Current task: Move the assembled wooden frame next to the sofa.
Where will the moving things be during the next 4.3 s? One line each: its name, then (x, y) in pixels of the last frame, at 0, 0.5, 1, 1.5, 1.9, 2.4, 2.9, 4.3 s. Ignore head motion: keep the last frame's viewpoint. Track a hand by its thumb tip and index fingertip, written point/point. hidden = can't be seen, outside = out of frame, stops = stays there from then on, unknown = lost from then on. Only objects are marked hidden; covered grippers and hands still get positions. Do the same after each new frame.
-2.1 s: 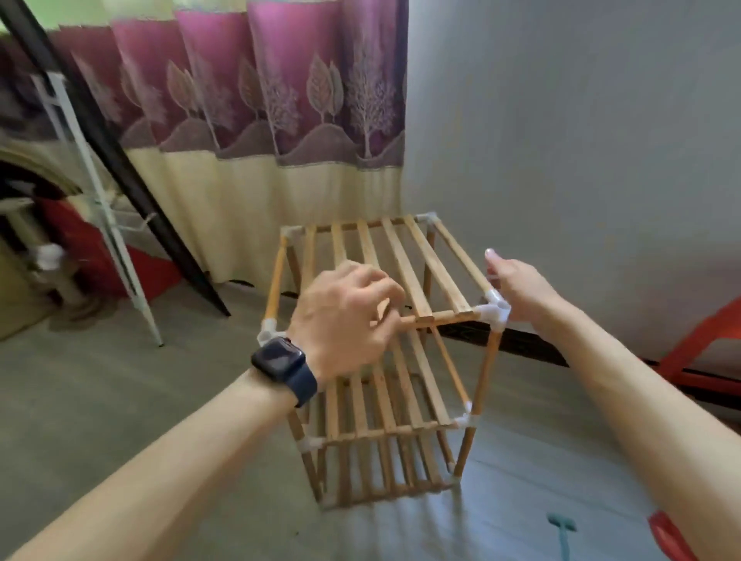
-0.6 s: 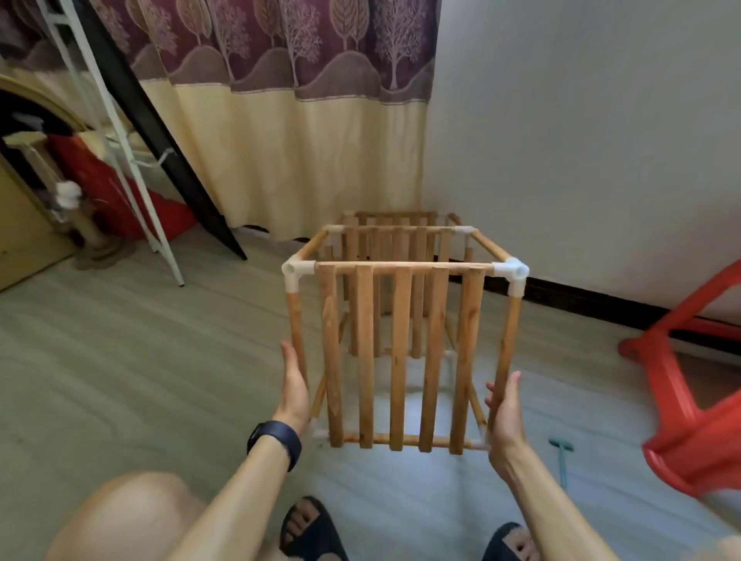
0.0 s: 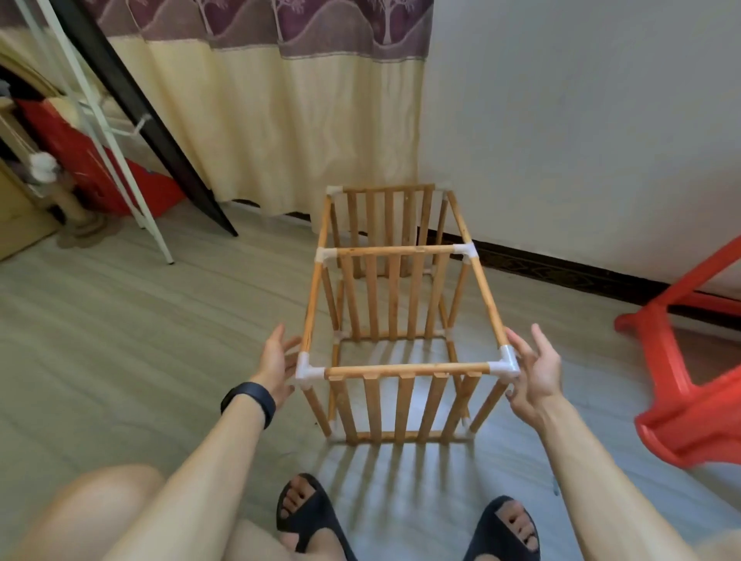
wooden slatted shelf frame: (397, 324) (393, 270) (392, 244) (389, 148) (390, 202) (425, 207) (612, 137) outside
left hand: (285, 323)/(305, 339) (335, 213)/(319, 223) (321, 172)/(332, 199) (251, 106)/(278, 149) (276, 167)/(284, 210) (299, 189)/(311, 213) (428, 55)/(435, 97) (703, 160)/(688, 219)
right hand: (525, 324)/(491, 331) (443, 219)/(460, 219) (452, 168)/(450, 191) (522, 91)/(482, 138) (521, 163)/(500, 188) (585, 173)/(568, 202) outside unknown

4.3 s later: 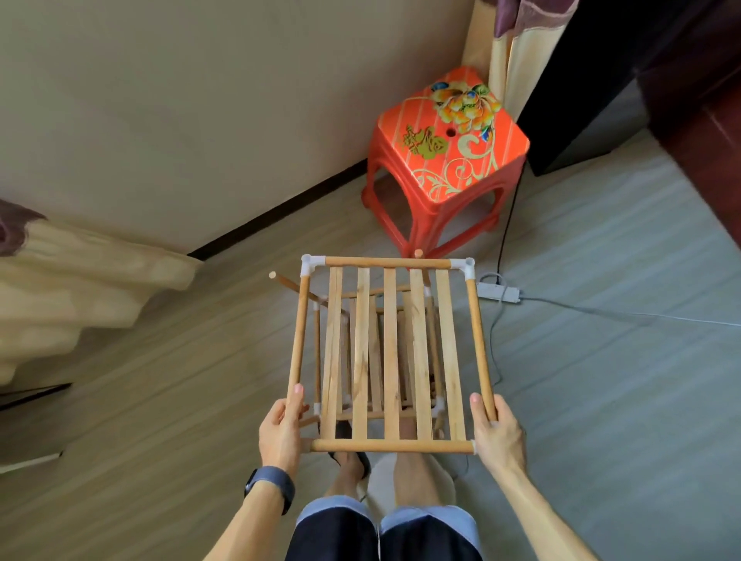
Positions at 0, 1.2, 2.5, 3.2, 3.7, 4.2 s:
wooden slatted shelf frame: (388, 356) (338, 392) (227, 347) (192, 348) (201, 347) (202, 344)
left hand: (298, 387)/(312, 402) (236, 456)/(237, 465) (145, 420)/(172, 420) (149, 429)/(169, 443) (158, 425)/(179, 435) (158, 424)/(178, 442)
right hand: (476, 397)/(477, 421) (390, 432)/(396, 436) (292, 340)/(294, 339) (268, 341)/(268, 346) (272, 340)/(277, 344) (276, 337)/(285, 347)

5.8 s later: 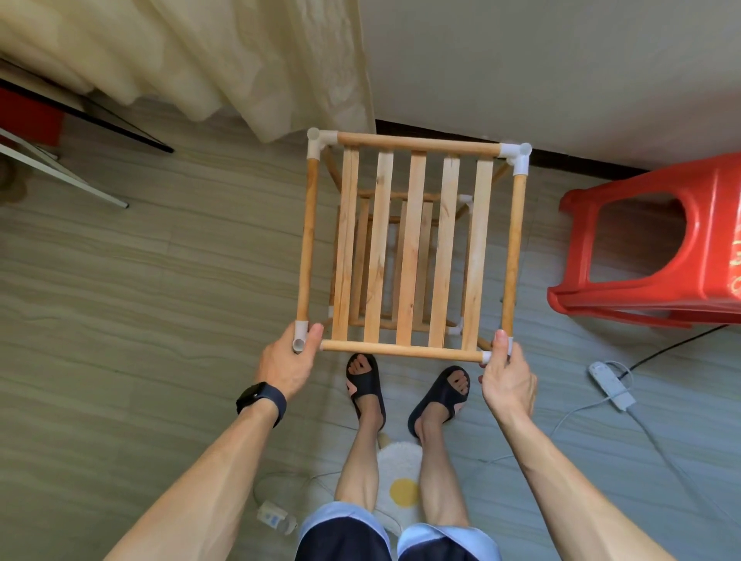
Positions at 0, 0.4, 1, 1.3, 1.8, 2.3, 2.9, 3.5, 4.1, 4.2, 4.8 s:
wooden slatted shelf frame: (408, 250) (417, 246) (425, 243) (427, 246) (421, 261) (390, 296) (383, 317) (412, 316) (409, 316) (406, 315) (367, 320)
left hand: (318, 321)/(314, 342) (311, 309)/(312, 337) (303, 320)/(311, 326) (307, 319)/(313, 319) (313, 298)/(309, 302) (323, 122)/(329, 156) (327, 140)/(330, 153) (331, 136)/(336, 154) (336, 130)/(330, 145) (373, 119)/(358, 134) (518, 144)/(514, 157)
right hand: (506, 332)/(488, 358) (503, 329)/(486, 355) (506, 329)/(487, 347) (499, 330)/(486, 351) (490, 317)/(493, 340) (536, 122)/(511, 166) (503, 134)/(492, 154) (514, 133)/(503, 158) (517, 131)/(513, 159) (527, 133)/(513, 153) (522, 149)/(495, 175)

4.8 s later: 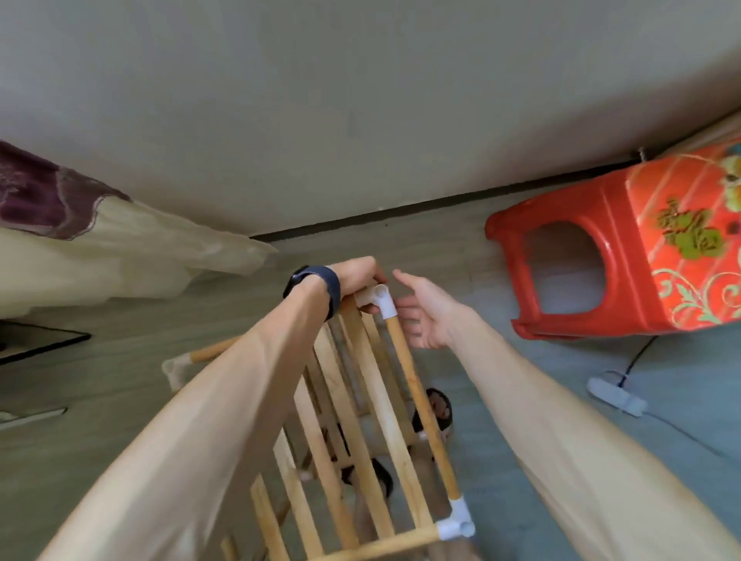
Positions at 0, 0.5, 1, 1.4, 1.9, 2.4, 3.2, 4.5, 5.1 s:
wooden slatted shelf frame: (342, 434) (294, 436) (283, 422) (263, 381) (258, 349) (258, 349) (258, 349) (301, 290) (299, 288)
small teal hammer: (477, 368) (477, 368) (477, 368) (477, 368) (477, 368) (481, 363) (606, 463) (495, 463) (483, 445)
left hand: (380, 280)/(382, 295) (377, 261)/(372, 293) (390, 294)/(366, 270) (403, 352)/(377, 310) (509, 315)/(509, 286) (478, 375)/(476, 349) (569, 495)/(563, 448) (388, 411)/(369, 377) (387, 414)/(372, 375)
right hand: (391, 276)/(377, 306) (396, 295)/(383, 301) (409, 403)/(412, 402) (407, 411)/(412, 406) (481, 396)/(494, 387) (479, 391)/(487, 381) (641, 501)/(620, 505) (536, 529)/(541, 559) (500, 506)/(496, 515)

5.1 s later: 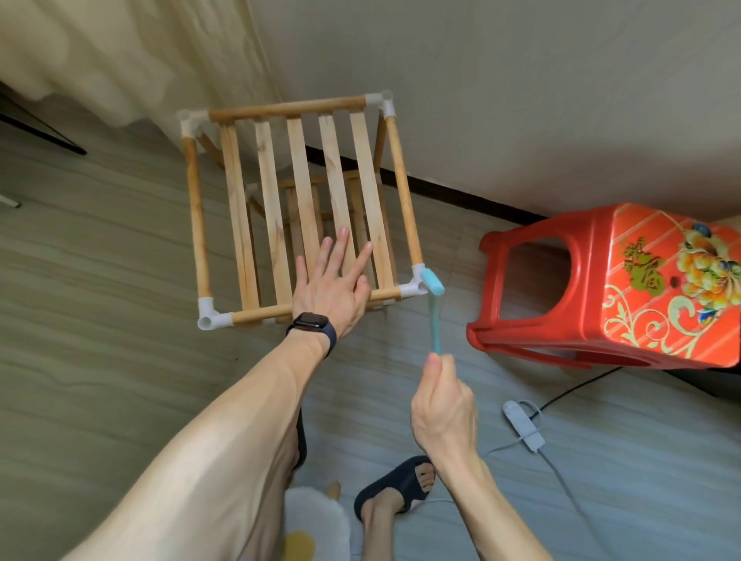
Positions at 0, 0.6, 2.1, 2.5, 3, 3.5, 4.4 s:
wooden slatted shelf frame: (303, 212) (296, 215) (271, 265) (267, 261) (266, 259) (270, 265) (355, 296)
small teal hammer: (435, 312) (409, 343) (452, 235) (450, 238) (457, 215) (428, 215) (277, 117)
left hand: (363, 275)/(366, 238) (330, 298)/(346, 259) (391, 259)/(367, 217) (390, 256)/(367, 213) (391, 261)/(368, 217) (391, 264)/(369, 219) (248, 217)/(204, 163)
right hand: (430, 356)/(418, 376) (430, 375)/(434, 396) (454, 272)/(448, 296) (453, 275)/(444, 300) (473, 259)/(463, 292) (460, 246)/(431, 274) (278, 141)/(288, 167)

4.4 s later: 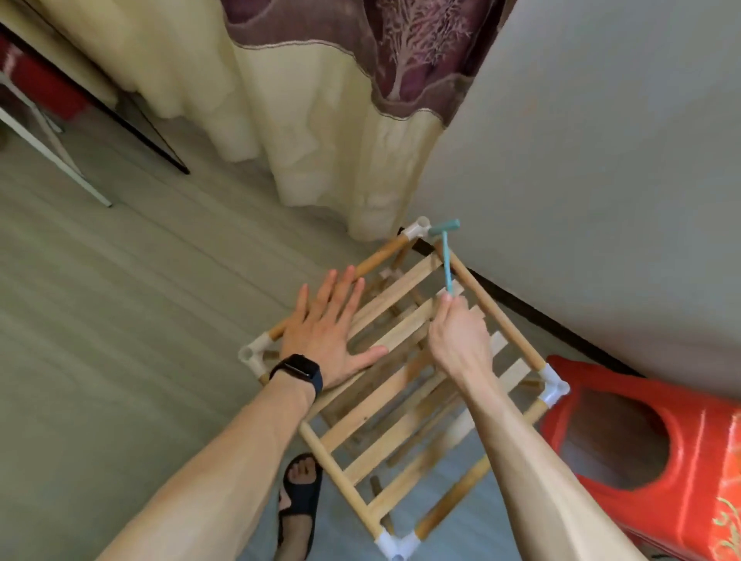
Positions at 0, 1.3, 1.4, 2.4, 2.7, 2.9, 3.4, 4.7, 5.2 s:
wooden slatted shelf frame: (403, 382) (412, 391) (413, 390) (397, 392) (395, 391) (397, 390) (399, 387) (488, 414) (505, 413)
small teal hammer: (447, 254) (419, 268) (430, 275) (246, 337) (247, 330) (244, 388) (268, 357) outside outside
left hand: (387, 342)/(357, 273) (383, 347)/(352, 282) (366, 350)/(331, 291) (285, 401)/(245, 372) (283, 403)/(247, 370) (285, 403)/(250, 370) (285, 406)/(249, 375) (581, 401)/(597, 354) (587, 411)/(599, 353)
right hand: (450, 286)/(444, 305) (432, 301)/(438, 322) (431, 319)/(436, 344) (293, 375)/(311, 388) (283, 379)/(301, 386) (297, 397)/(318, 406) (318, 383)/(335, 396) outside outside

